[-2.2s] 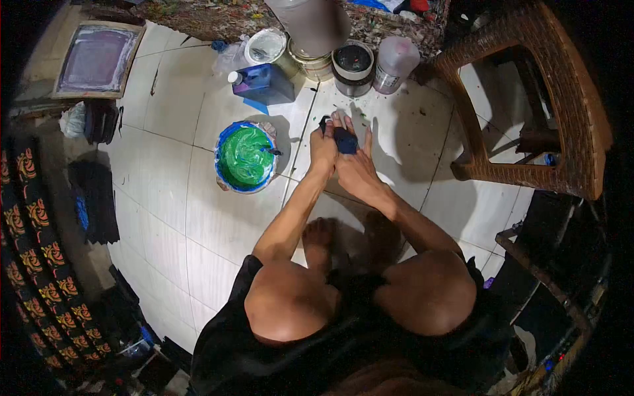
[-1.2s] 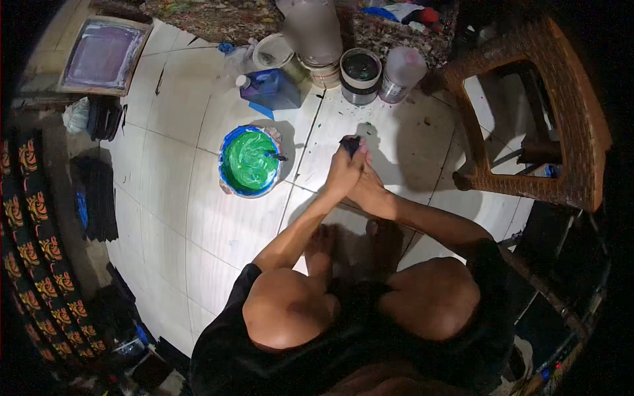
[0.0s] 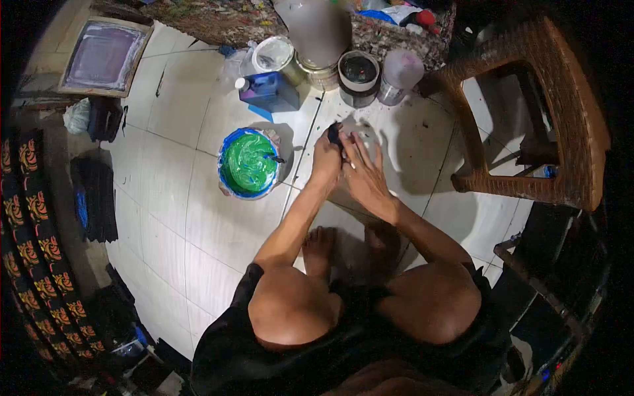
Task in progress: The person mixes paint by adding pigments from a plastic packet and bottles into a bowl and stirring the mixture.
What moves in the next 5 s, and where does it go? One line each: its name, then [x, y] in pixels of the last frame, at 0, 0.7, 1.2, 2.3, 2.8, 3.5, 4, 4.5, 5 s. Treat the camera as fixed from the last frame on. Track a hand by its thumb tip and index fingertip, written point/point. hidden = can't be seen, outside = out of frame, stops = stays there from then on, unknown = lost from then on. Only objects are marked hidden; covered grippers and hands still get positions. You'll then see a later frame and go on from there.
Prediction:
small dark cloth rag: [334, 134] [370, 148] [370, 150] [362, 161] [329, 205] [307, 207] [264, 206] [244, 228] [222, 236]
left hand: [339, 131]/[344, 126] [369, 162]/[363, 130] [375, 194]/[376, 173] [369, 193]/[368, 174] [337, 220]/[336, 198] [283, 253]/[288, 245] [268, 216]/[262, 209] [245, 244]/[240, 235] [244, 251]/[238, 239]
right hand: [349, 166]/[344, 150] [365, 145]/[361, 132] [370, 146]/[373, 144] [366, 153]/[359, 148] [330, 199]/[320, 201] [308, 203]/[302, 192] [308, 222]/[303, 214] [318, 218]/[313, 216] [308, 221]/[303, 218]

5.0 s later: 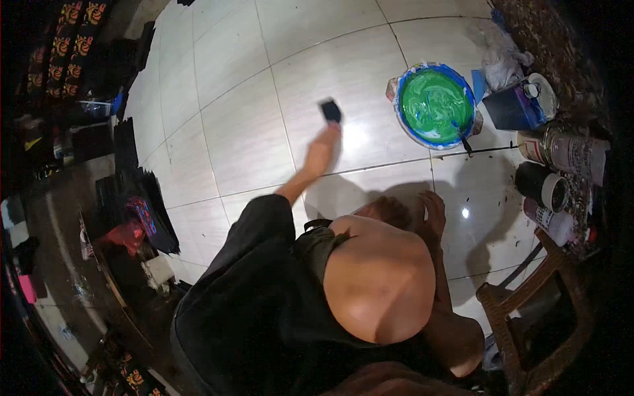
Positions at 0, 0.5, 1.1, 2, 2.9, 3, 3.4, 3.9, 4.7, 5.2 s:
small dark cloth rag: [330, 111] [360, 117] [364, 96] [393, 122] [389, 125] [389, 123] [396, 130] stops
blue-rimmed paint bowl: [434, 106] [434, 106] [434, 106] [438, 114] [438, 113] [439, 112] [440, 116] stops
paint stirring utensil: [464, 142] [464, 142] [453, 119] [432, 150] [454, 131] [455, 114] [467, 148] [464, 128] [459, 131] [465, 151]
left hand: [332, 146]/[342, 132] [358, 147]/[367, 137] [358, 77]/[363, 85] [395, 98]/[397, 110] [399, 100]/[399, 113] [399, 97]/[399, 110] [396, 103]/[395, 115] [399, 105]/[399, 119] [400, 104]/[399, 118] [400, 97]/[401, 111]
right hand: [421, 203]/[422, 197] [452, 202]/[457, 194] [462, 127]/[464, 128] [434, 164]/[432, 159] [460, 139]/[463, 137] [457, 136]/[459, 135] [471, 162]/[470, 156] [458, 137]/[462, 134] [463, 140]/[466, 139] [465, 163]/[468, 160]

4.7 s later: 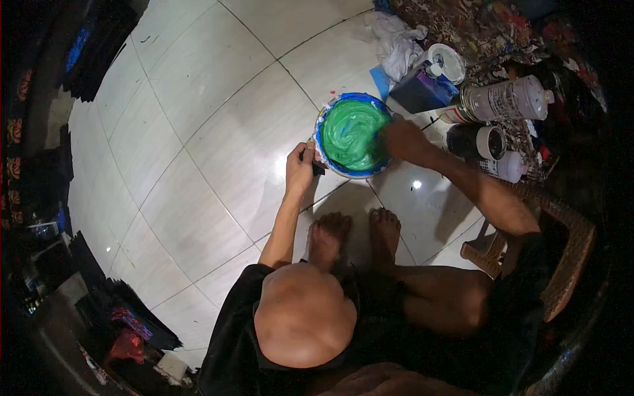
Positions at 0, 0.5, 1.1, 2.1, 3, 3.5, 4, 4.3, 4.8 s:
paint stirring utensil: [377, 138] [389, 154] [357, 136] [366, 173] [363, 134] [380, 105] [356, 144] [364, 138] [374, 130]
right hand: [384, 146]/[387, 142] [394, 166]/[396, 162] [375, 144]/[379, 140] [372, 172]/[370, 169] [381, 146]/[384, 140] [391, 129]/[388, 120] [369, 166]/[368, 161] [382, 151]/[383, 143] [385, 148]/[388, 146]

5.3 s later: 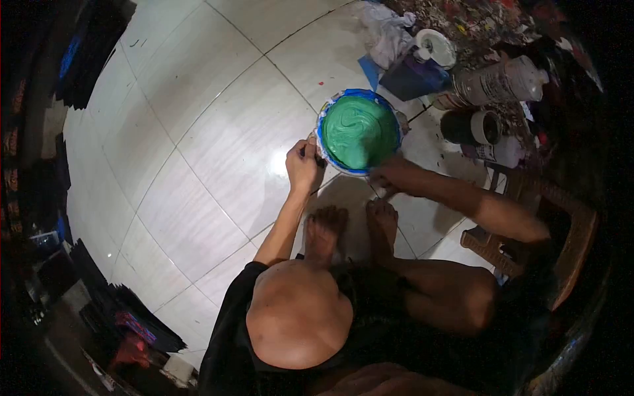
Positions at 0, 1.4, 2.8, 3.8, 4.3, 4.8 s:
small dark cloth rag: [320, 161] [310, 167] [430, 170] stops
paint stirring utensil: [369, 168] hidden [404, 146] stops
blue pigment jug: [413, 76] [413, 76] [425, 97] [410, 132] [407, 127] [405, 119]
white jug cap: [422, 54] [422, 54] [408, 72] [337, 92] [335, 94] [362, 102]
left hand: [313, 138]/[318, 152] [342, 157]/[337, 150] [420, 78]/[402, 66] [336, 93]/[319, 91] [333, 99]/[321, 93] [356, 113]/[362, 95]
right hand: [376, 177]/[376, 175] [383, 160]/[387, 137] [436, 121]/[460, 88] [424, 153]/[415, 117] [422, 149]/[414, 113] [416, 142]/[429, 100]

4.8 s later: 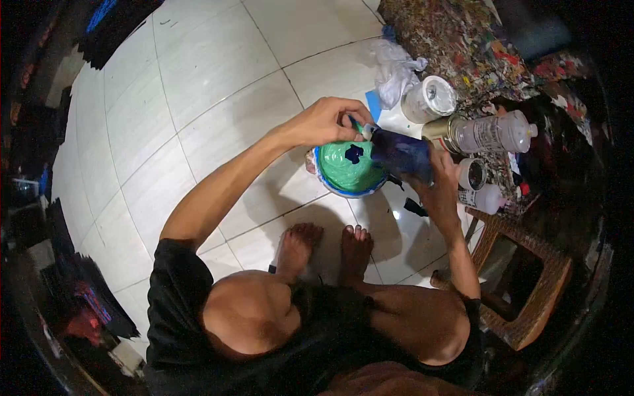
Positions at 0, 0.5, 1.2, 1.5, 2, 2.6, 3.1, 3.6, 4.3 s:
paint stirring utensil: [393, 179] [393, 179] [369, 157] [376, 165] [361, 148] [371, 142] [364, 167] [357, 152] [360, 163]
blue pigment jug: [401, 154] [423, 131] [419, 128] stops
white jug cap: [367, 131] [398, 122] [432, 113] stops
left hand: [360, 139]/[369, 124] [419, 111]/[418, 100] [304, 141]/[310, 141] [307, 151]/[315, 152] stops
right hand: [408, 176]/[427, 139] [418, 145]/[443, 127] [382, 170]/[383, 166] [386, 172]/[386, 166] [373, 163]/[376, 161] [376, 159]/[379, 158] [377, 173]/[378, 168] [369, 167]/[370, 165] [370, 170]/[372, 166]

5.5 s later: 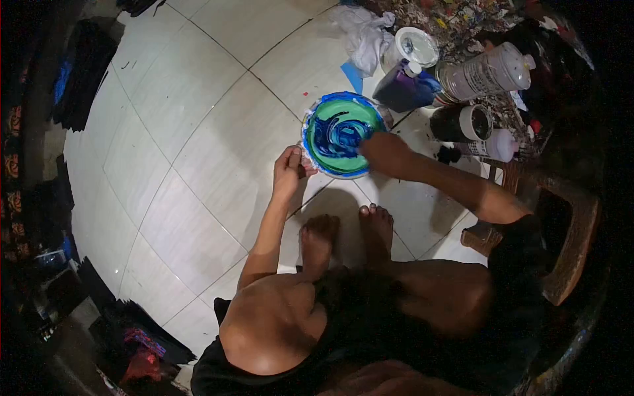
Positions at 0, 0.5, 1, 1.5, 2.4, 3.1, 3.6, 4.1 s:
blue-rimmed paint bowl: [344, 135] [342, 133] [338, 131] [342, 132] [333, 126] stops
paint stirring utensil: [358, 148] [343, 128] [364, 116] [347, 141] [340, 101] [372, 155] [362, 116] [338, 128]
left hand: [297, 146]/[306, 149] [301, 156]/[309, 156] [293, 143]/[302, 145] [298, 152]/[306, 153] [290, 131]/[296, 131] [297, 151]/[307, 152] [300, 152]/[308, 152] [295, 142]/[302, 145]
right hand: [370, 146]/[372, 141] [359, 140]/[359, 137] [376, 124]/[377, 121] [355, 151]/[358, 150] [360, 115]/[357, 106] [383, 160]/[384, 157] [363, 137]/[369, 135] [353, 135]/[350, 129]

